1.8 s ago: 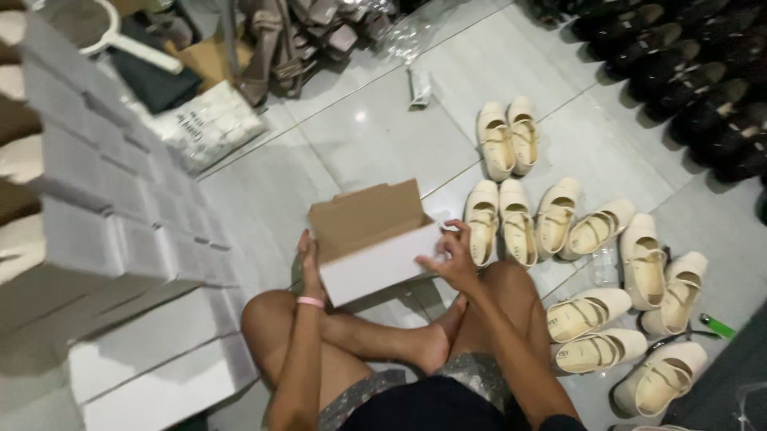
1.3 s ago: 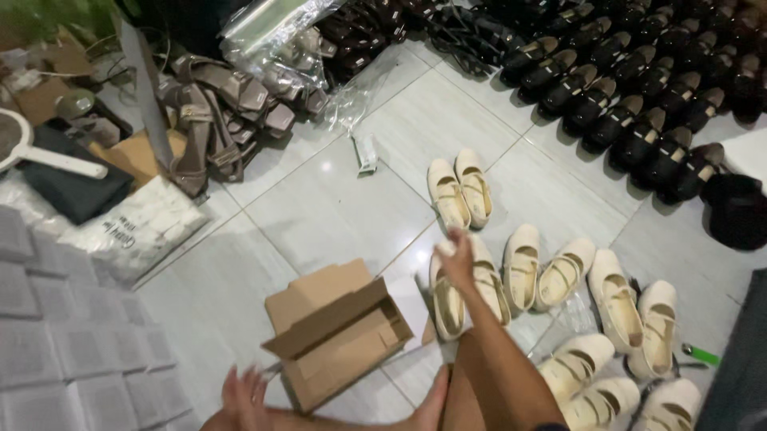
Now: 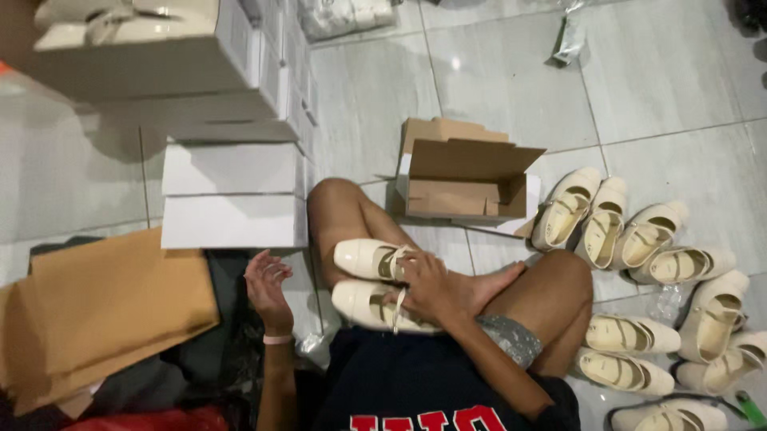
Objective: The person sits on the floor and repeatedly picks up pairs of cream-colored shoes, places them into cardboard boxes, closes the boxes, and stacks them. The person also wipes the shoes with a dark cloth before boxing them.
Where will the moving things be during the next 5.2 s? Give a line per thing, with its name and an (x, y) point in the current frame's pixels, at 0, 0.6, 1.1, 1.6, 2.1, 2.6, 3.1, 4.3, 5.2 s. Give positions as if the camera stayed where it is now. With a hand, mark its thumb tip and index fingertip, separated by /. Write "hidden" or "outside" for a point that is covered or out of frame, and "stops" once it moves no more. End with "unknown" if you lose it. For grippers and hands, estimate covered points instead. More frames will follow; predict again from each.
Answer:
cream strap shoe: (381, 306) (443, 345) (436, 356) (431, 323) (404, 278) (401, 277) (400, 283) (388, 290) (413, 298)
cream strap shoe: (381, 260) (381, 268) (381, 268) (381, 268) (386, 253) (390, 254) (378, 258) (390, 262) (416, 259)
left hand: (244, 277)/(267, 253) (360, 268)/(413, 300) (346, 286)/(397, 334) (336, 272)/(397, 289) (328, 231)/(387, 253) (323, 230)/(376, 252) (338, 266)/(328, 246) (357, 300)/(341, 249) (360, 317)/(324, 239)
right hand: (387, 302)/(399, 263) (459, 312)/(436, 274) (453, 345)/(419, 307) (457, 276)/(452, 253) (470, 253)/(452, 262) (448, 275)/(443, 266) (442, 282)/(433, 261) (428, 296)/(434, 250) (471, 321)/(510, 234)

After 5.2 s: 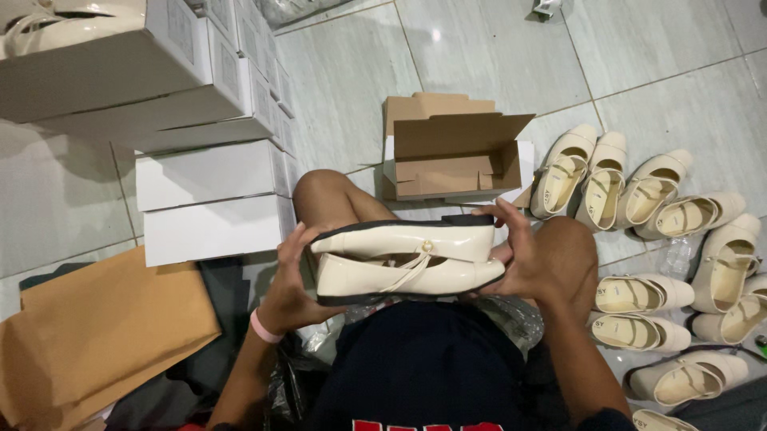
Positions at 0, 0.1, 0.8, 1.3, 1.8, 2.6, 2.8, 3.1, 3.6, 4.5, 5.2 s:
cream strap shoe: (407, 279) (411, 277) (418, 281) (419, 281) (415, 229) (440, 229) (457, 205) (469, 175) (463, 175) (462, 173) (457, 172)
cream strap shoe: (405, 239) (409, 237) (417, 239) (418, 240) (394, 262) (412, 247) (463, 178) (474, 151) (467, 153) (465, 153) (455, 151)
left hand: (354, 304)/(304, 229) (356, 303)/(306, 227) (367, 307)/(313, 231) (371, 313)/(326, 215) (384, 172)/(347, 213) (397, 180)/(378, 187) (408, 215)/(417, 152) (423, 197)/(423, 139) (418, 194)/(414, 146) (403, 180)/(412, 153) (399, 180)/(399, 158)
right hand: (468, 295)/(499, 203) (473, 297)/(504, 200) (477, 288)/(515, 204) (483, 293)/(512, 208) (476, 257)/(436, 271) (496, 260)/(468, 234) (502, 239)/(508, 173) (515, 194)/(517, 134) (517, 187)/(507, 134) (504, 184)/(511, 133) (520, 192)/(522, 155)

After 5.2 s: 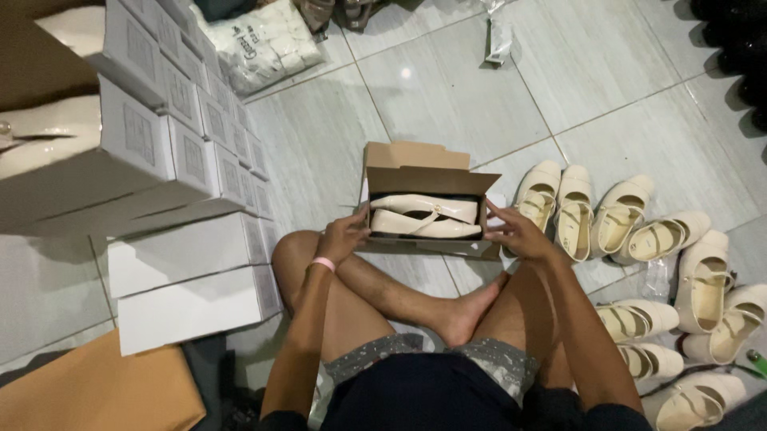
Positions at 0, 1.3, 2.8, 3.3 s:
left hand: (368, 234)/(367, 211) (389, 238)/(374, 200) (390, 238)/(406, 233) (375, 239)/(388, 231)
right hand: (487, 239)/(486, 201) (419, 198)/(436, 155) (468, 243)/(445, 230) (447, 240)/(434, 206)

